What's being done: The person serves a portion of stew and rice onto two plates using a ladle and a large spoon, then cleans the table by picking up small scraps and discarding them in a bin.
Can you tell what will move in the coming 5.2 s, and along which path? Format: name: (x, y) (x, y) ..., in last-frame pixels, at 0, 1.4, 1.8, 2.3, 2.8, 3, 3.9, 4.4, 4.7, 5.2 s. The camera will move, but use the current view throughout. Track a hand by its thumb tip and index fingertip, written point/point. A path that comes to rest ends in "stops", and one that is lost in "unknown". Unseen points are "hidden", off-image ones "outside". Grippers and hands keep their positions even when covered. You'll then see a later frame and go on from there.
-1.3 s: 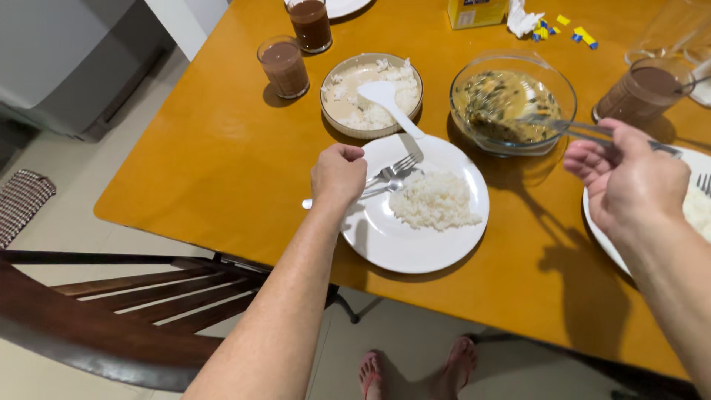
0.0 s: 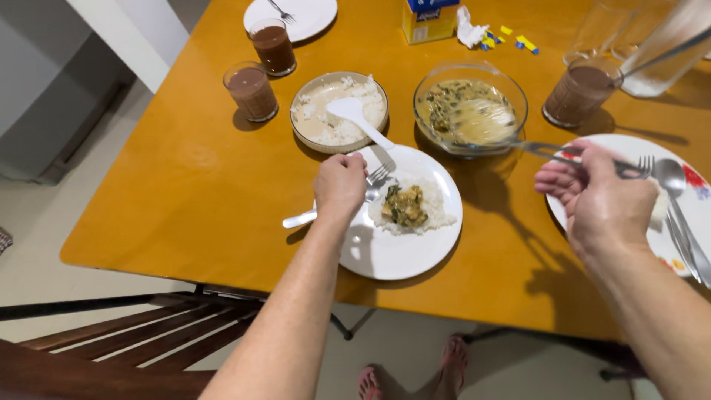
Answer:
metal ladle: (533, 148) (538, 101) (541, 98) (519, 111) (518, 126) (524, 117) (518, 133) (480, 195) (487, 192) (491, 183)
left hand: (358, 155)/(363, 170) (380, 139)/(375, 136) (377, 139)/(374, 136) (376, 139)/(373, 137) (371, 140)/(369, 138) (375, 139)/(372, 137) (342, 153)/(340, 150) (341, 170)/(339, 165) (343, 176)/(343, 170) (351, 173)/(350, 169)
right hand: (588, 148)/(573, 145) (576, 101)/(571, 90) (578, 88)/(569, 84) (545, 108)/(538, 103) (563, 125)/(552, 125) (571, 116)/(561, 117) (570, 133)/(554, 129) (539, 192)/(518, 190) (538, 192)/(518, 185) (550, 185)/(529, 178)

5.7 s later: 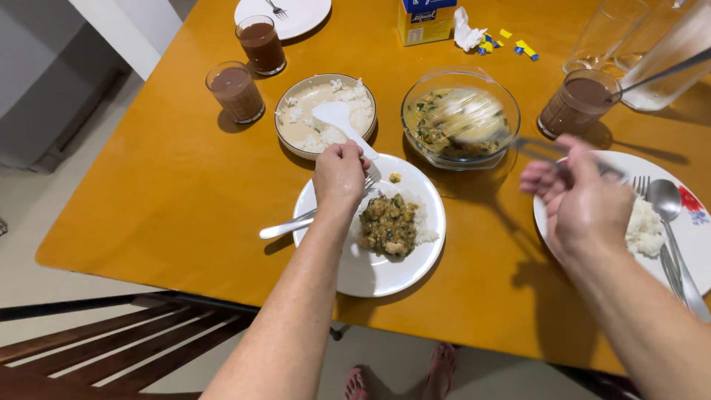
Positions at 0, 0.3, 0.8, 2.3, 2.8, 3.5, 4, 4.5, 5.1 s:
metal ladle: (524, 144) (531, 98) (504, 138) (506, 136) (508, 122) (477, 185) (454, 230) (441, 221) (458, 206)
left hand: (352, 142)/(362, 158) (349, 129)/(360, 153) (352, 130)/(363, 148) (344, 143)/(351, 157) (339, 145)/(348, 160) (314, 165)/(323, 175) (310, 188)/(315, 185) (316, 193)/(317, 188) (334, 197)/(332, 195)
right hand: (578, 146)/(562, 140) (558, 105)/(552, 93) (533, 135)/(524, 133) (550, 139)/(539, 138) (560, 124)/(549, 123) (539, 193)/(522, 187) (511, 235)/(496, 224) (485, 243)/(477, 223) (508, 216)/(494, 201)

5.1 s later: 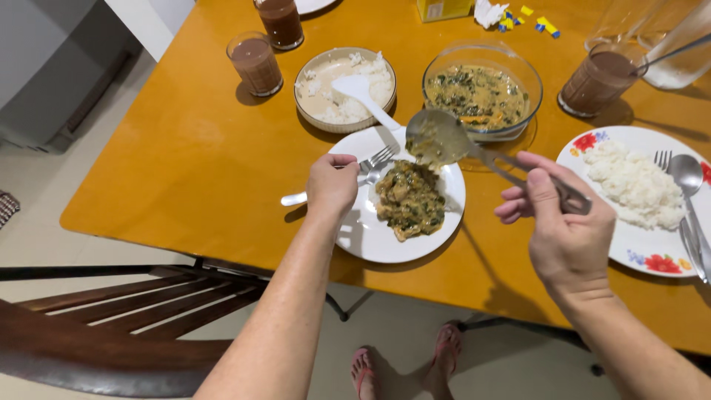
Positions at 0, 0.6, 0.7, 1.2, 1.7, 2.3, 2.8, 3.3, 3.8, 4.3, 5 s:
metal ladle: (489, 158) (534, 121) (535, 109) (518, 111) (510, 112) stops
plain white plate with rice: (394, 194) (394, 194) (394, 194) (394, 194) (394, 194) (394, 194) (393, 185) (326, 195) (262, 176) (256, 175) (256, 175)
left hand: (354, 165)/(351, 165) (353, 166)/(350, 167) (353, 169)/(349, 169) (372, 151)/(369, 151) (358, 138)/(355, 136) (308, 153)/(311, 146) (324, 162)/(335, 150) (259, 173)/(276, 159) (208, 153)/(213, 150) (227, 143)/(228, 126) (515, 180)/(508, 178)
right hand: (536, 172)/(520, 160) (595, 120)/(571, 121) (581, 105)/(570, 107) (544, 109)/(533, 122) (499, 180)/(495, 186) (483, 205)/(479, 207) (478, 210)/(475, 213) (406, 217)/(403, 221) (335, 195)/(332, 197) (336, 192)/(338, 192) (586, 125)/(581, 128)

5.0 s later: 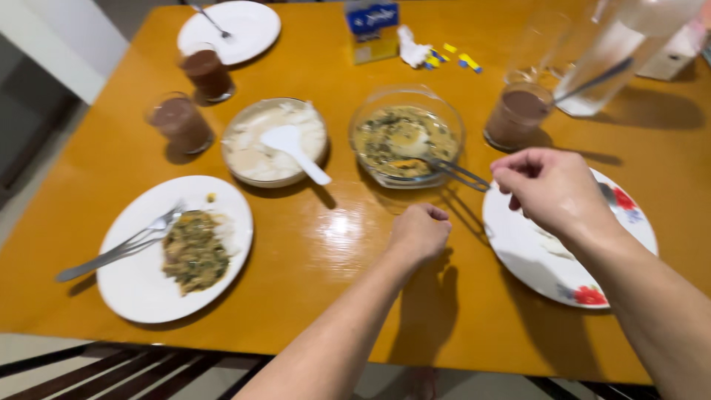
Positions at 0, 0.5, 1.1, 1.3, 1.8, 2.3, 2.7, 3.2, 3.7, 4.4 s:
metal ladle: (434, 162) (439, 161) (457, 142) (465, 139) (454, 132) (450, 114) (450, 122) (448, 126) (441, 144) (471, 151)
floral plate with rice: (570, 237) (570, 237) (572, 231) (556, 238) (462, 261) (435, 259) stops
left hand: (447, 223)/(442, 219) (492, 229)/(481, 218) (496, 240)/(482, 233) (474, 243)/(468, 236) (380, 268)/(375, 259) (343, 248)/(337, 246) (352, 192)/(348, 188) (348, 194)/(345, 188) (339, 199)/(336, 193) (335, 208)/(334, 201)
right hand: (497, 174)/(495, 174) (472, 168)/(467, 189) (488, 146)/(481, 153) (495, 138)/(487, 144) (486, 115)/(481, 120) (481, 112)/(475, 107) (477, 123)/(468, 116) (477, 118)/(469, 120) (500, 142)/(486, 144) (551, 154)/(531, 156)

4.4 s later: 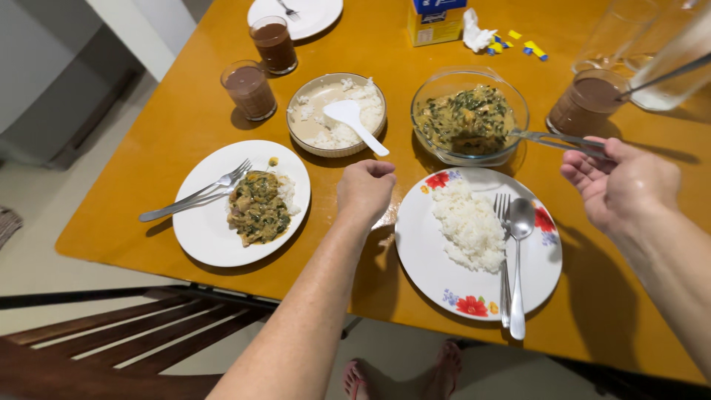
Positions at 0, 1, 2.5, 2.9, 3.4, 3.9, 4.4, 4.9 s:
metal ladle: (528, 136) (541, 206) (560, 112) (532, 88) (490, 124) (497, 123) (526, 135) (556, 171)
left hand: (391, 176)/(389, 171) (397, 201)/(397, 193) (400, 166)/(404, 182) (406, 150)/(413, 170) (399, 147)/(406, 166) (398, 147)/(406, 166) (401, 155)/(408, 173) (405, 164)/(411, 182)
right hand: (616, 142)/(593, 143) (608, 194)/(590, 196) (620, 112)/(610, 106) (567, 92)/(559, 84) (525, 120)/(513, 124) (561, 126)/(546, 126) (599, 142)/(580, 142) (651, 180)/(619, 181)

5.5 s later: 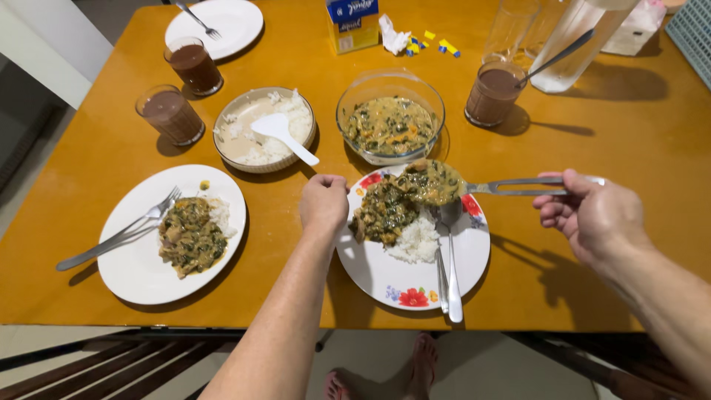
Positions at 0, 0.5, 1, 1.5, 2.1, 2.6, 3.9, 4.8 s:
metal ladle: (489, 188) (474, 186) (488, 165) (444, 129) (424, 132) stops
floral plate with rice: (412, 237) (412, 237) (412, 237) (412, 237) (417, 232) (461, 228) (535, 215) (572, 207)
left hand: (340, 179)/(341, 185) (335, 201)/(332, 201) (324, 197)/(323, 196) (332, 211)/(328, 217) (335, 225)/(336, 214) (378, 212)/(388, 209) (471, 176)/(458, 181) (489, 170)/(480, 186)
right hand: (575, 172)/(546, 180) (534, 165)/(514, 170) (568, 144)/(543, 153) (483, 113)/(478, 119) (489, 188)/(491, 173) (526, 207)/(520, 220) (592, 206)/(587, 217) (625, 222)/(618, 224)

